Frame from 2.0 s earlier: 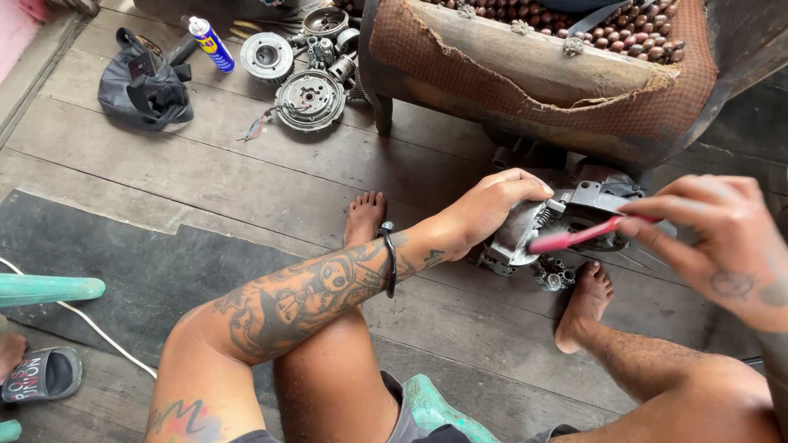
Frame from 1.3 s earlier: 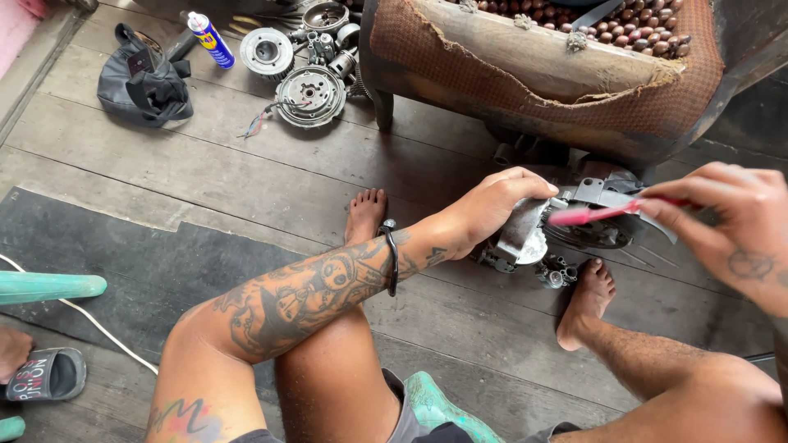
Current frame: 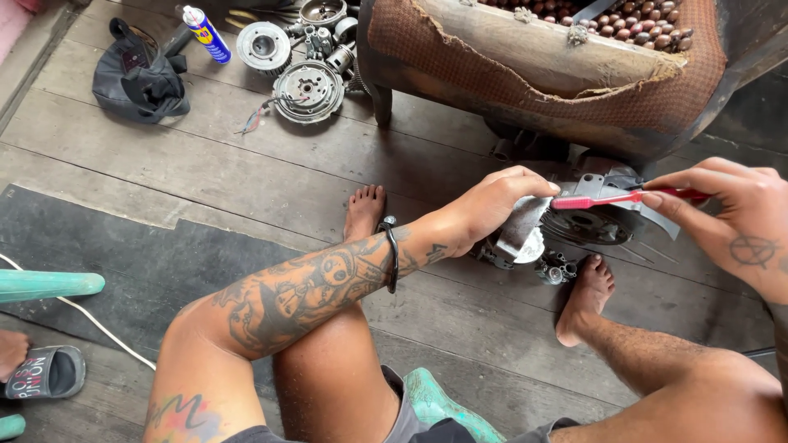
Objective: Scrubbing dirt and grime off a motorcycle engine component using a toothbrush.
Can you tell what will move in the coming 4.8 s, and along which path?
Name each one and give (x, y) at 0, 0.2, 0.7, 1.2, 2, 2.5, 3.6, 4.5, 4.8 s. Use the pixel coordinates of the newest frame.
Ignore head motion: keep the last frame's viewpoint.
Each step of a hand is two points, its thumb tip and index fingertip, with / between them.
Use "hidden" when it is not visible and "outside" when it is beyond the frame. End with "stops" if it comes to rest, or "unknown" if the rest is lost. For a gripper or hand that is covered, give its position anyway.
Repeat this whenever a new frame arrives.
pink-red toothbrush: (629, 197) (592, 234) (634, 195) (597, 228) (642, 188) (620, 194) (631, 197) (650, 179) (653, 180)
silver metal engine cover with spring: (523, 225) (519, 227) (523, 224) (515, 224) (517, 226) (524, 220) (537, 203) stops
left hand: (546, 186)/(552, 198) (545, 186)/(555, 198) (543, 183)/(552, 197) (536, 179)/(548, 193) (540, 183)/(551, 197) (539, 194)/(558, 154) (545, 231)/(562, 135) (530, 231)/(567, 137) (531, 230)/(570, 136)
right hand: (645, 206)/(648, 189) (617, 234)/(617, 219) (650, 204)/(652, 190) (623, 226)/(623, 212) (658, 195)/(663, 181) (658, 209)/(645, 199) (656, 211)/(650, 192) (669, 192)/(666, 177) (669, 195)/(667, 178)

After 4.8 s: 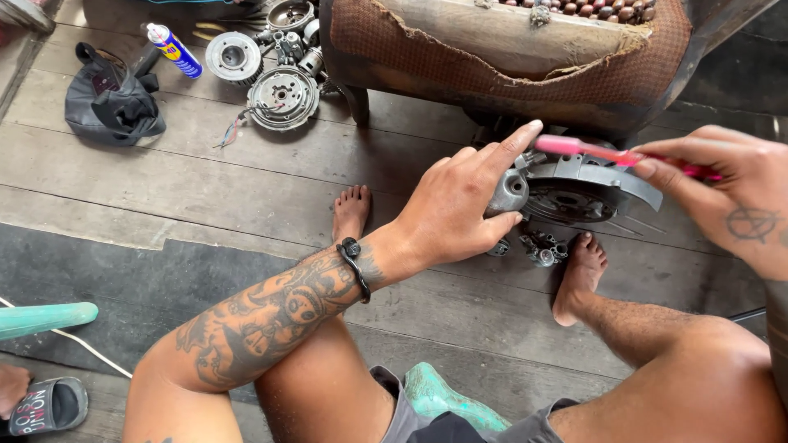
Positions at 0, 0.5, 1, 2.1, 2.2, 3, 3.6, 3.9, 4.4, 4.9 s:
pink-red toothbrush: (623, 158) (623, 163) (629, 163) (640, 168) (641, 168) (638, 169) (645, 163) (657, 133) (647, 142) (624, 144)
left hand: (506, 220)/(533, 122) (505, 220)/(531, 123) (504, 216)/(528, 118) (504, 216)/(530, 117) (505, 216)/(530, 118) (506, 218)/(531, 117) (508, 213)/(525, 110) (522, 208)/(523, 97) (502, 176)/(523, 114) (483, 148)/(518, 128)
right hand: (640, 171)/(637, 154) (647, 172)/(646, 161) (654, 175)/(650, 167) (666, 179)/(663, 176) (665, 179)/(663, 176) (661, 184)/(658, 178) (665, 180)/(664, 166) (677, 150)/(677, 131) (667, 154)/(659, 137) (644, 154)/(648, 131)

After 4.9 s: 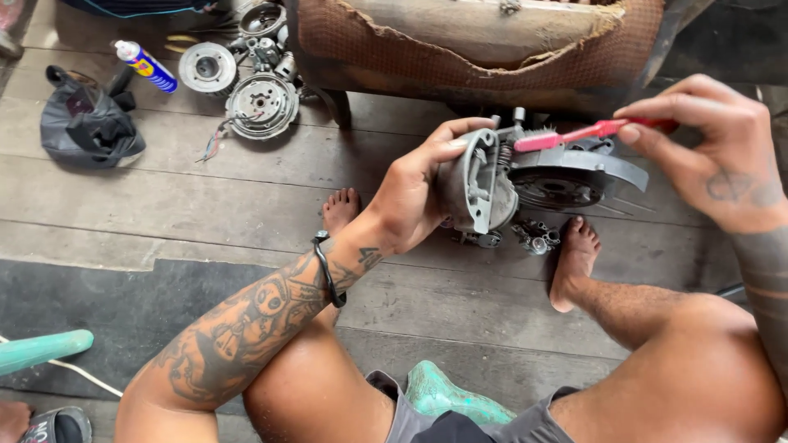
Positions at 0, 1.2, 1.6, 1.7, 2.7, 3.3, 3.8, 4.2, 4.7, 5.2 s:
pink-red toothbrush: (600, 129) (595, 127) (590, 146) (601, 126) (598, 135) (583, 151) (581, 161) (591, 149) (587, 156) (569, 166)
silver metal engine cover with spring: (480, 181) (469, 184) stops
left hand: (457, 145)/(491, 122) (447, 155)/(486, 158) (450, 154)/(495, 145) (452, 153)/(496, 143) (461, 152)/(484, 141) (465, 162)/(477, 147) (459, 159)/(471, 141) (454, 153)/(474, 141) (457, 154)/(478, 143) (452, 147)/(489, 159)
right hand: (621, 137)/(622, 114) (616, 135)/(617, 114) (619, 146)/(616, 125) (624, 137)/(622, 119) (620, 146)/(622, 132) (615, 152)/(617, 141) (610, 165)/(609, 150) (618, 154)/(620, 138) (614, 161)/(613, 141) (590, 177)/(583, 160)

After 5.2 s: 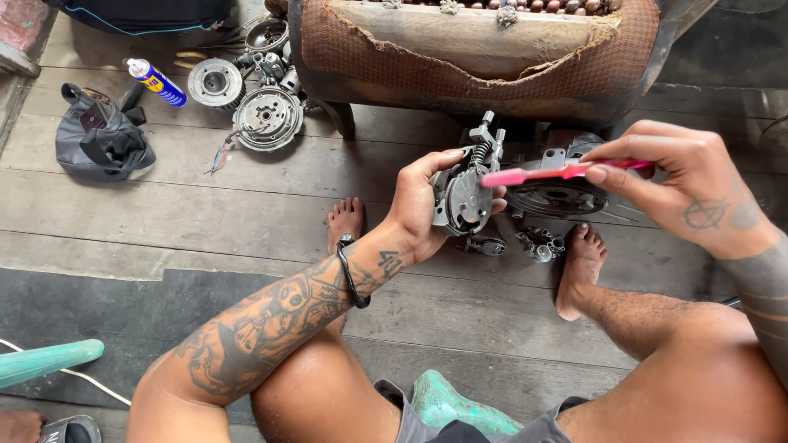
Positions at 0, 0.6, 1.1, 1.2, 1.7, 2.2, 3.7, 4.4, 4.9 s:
pink-red toothbrush: (569, 171) (563, 195) (567, 189) (563, 192) (583, 172) (580, 164) (563, 179) (591, 169) (601, 157)
silver metal engine cover with spring: (467, 192) (467, 188) (463, 184) (462, 183) (461, 187) (480, 216) stops
left hand: (453, 153)/(489, 165) (449, 152)/(492, 159) (443, 148)/(485, 153) (442, 147)/(486, 153) (448, 150)/(463, 149) (471, 160)/(484, 176) (465, 156)/(482, 179) (478, 177)/(485, 180) (477, 194)/(483, 175)
right hand: (591, 181)/(583, 165) (590, 200)/(581, 177) (594, 196)/(587, 172) (593, 199)/(584, 176) (612, 173)/(613, 147) (609, 170)/(610, 150) (597, 182)/(596, 162) (624, 174)/(628, 152) (630, 163)/(636, 140)

